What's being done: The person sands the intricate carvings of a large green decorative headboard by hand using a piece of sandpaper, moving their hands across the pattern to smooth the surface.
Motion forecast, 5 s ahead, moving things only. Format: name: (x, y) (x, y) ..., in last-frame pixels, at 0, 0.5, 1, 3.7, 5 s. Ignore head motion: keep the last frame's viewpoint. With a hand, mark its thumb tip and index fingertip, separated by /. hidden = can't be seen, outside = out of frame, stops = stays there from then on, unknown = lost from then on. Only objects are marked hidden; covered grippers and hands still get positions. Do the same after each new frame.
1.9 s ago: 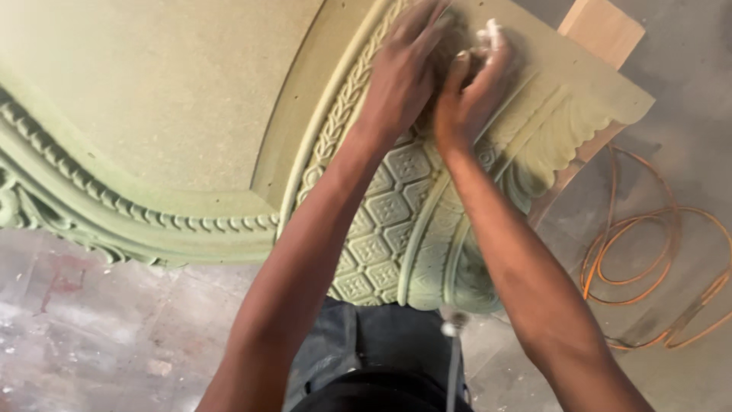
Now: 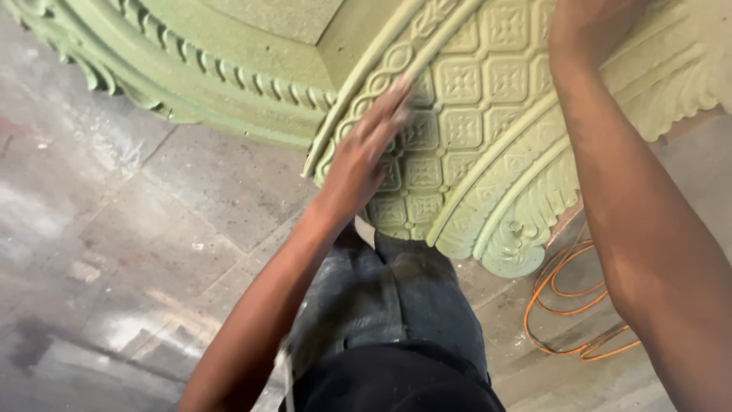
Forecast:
small piece of sandpaper: hidden (377, 135) (358, 167) (320, 209) (343, 170)
left hand: (372, 149)/(416, 106) (351, 169)/(392, 134) (340, 194)/(370, 164) (310, 229)/(327, 205) (342, 191)/(351, 179)

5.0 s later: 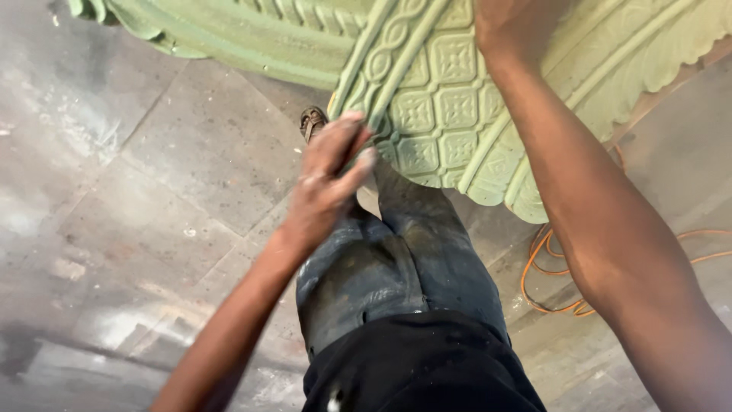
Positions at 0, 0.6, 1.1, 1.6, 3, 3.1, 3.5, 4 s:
small piece of sandpaper: (360, 140) (402, 109) (393, 136) (487, 147) hidden hidden hidden hidden
left hand: (359, 163)/(370, 148) (376, 152)/(404, 114) (366, 177)/(405, 133) (453, 151)/(507, 109) outside outside outside outside

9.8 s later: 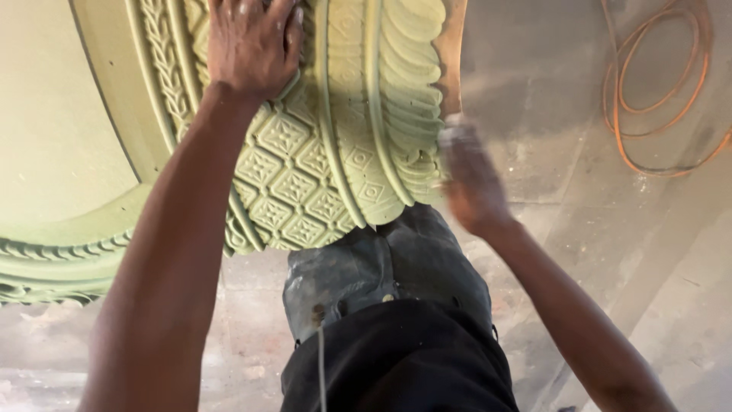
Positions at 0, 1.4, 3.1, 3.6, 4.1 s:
small piece of sandpaper: hidden hidden hidden (455, 112) (464, 17)
right hand: (441, 181)/(444, 137) (381, 186)/(388, 132) (440, 86)/(452, 28) (454, 191)/(441, 133) (459, 91)/(456, 26)

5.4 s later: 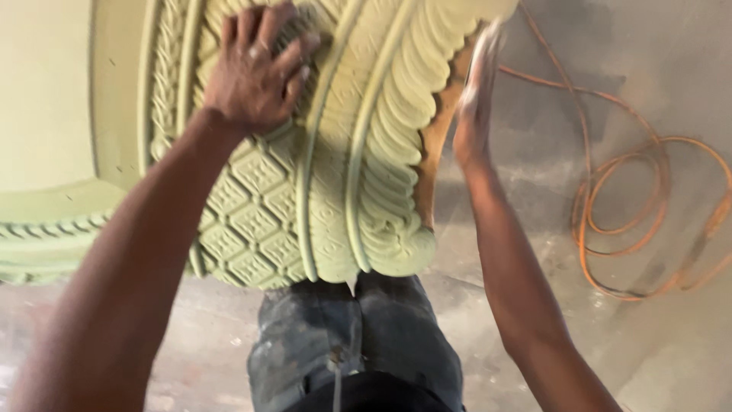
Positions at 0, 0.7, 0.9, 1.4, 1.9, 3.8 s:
small piece of sandpaper: (485, 46) outside outside hidden hidden hidden
left hand: (297, 63)/(304, 31) (292, 70)/(302, 33) (291, 69)/(298, 34) (294, 77)/(303, 43) (287, 60)/(287, 22) (258, 18)/outside
right hand: (470, 97)/(484, 42) (479, 16)/outside (490, 27)/outside (504, 69)/(519, 26) (332, 122)/(342, 75) (301, 45)/(343, 2)

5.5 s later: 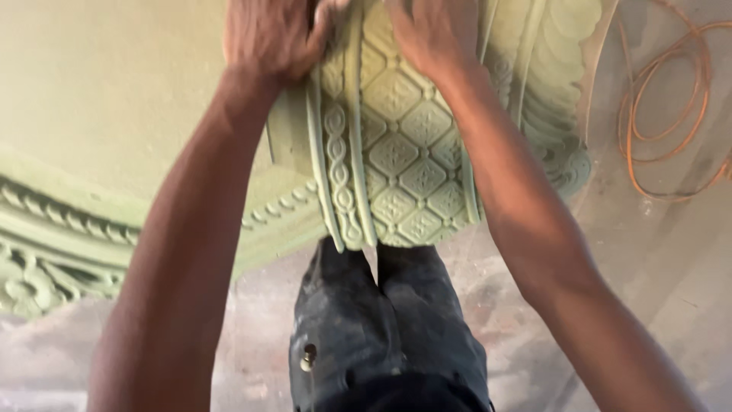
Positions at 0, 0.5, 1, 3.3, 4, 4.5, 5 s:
right hand: (390, 32)/(417, 17) (377, 30)/(387, 1) (354, 65)/(383, 8) (402, 184)/(431, 126) (348, 269)/(370, 215) (353, 116)/(378, 66) unknown

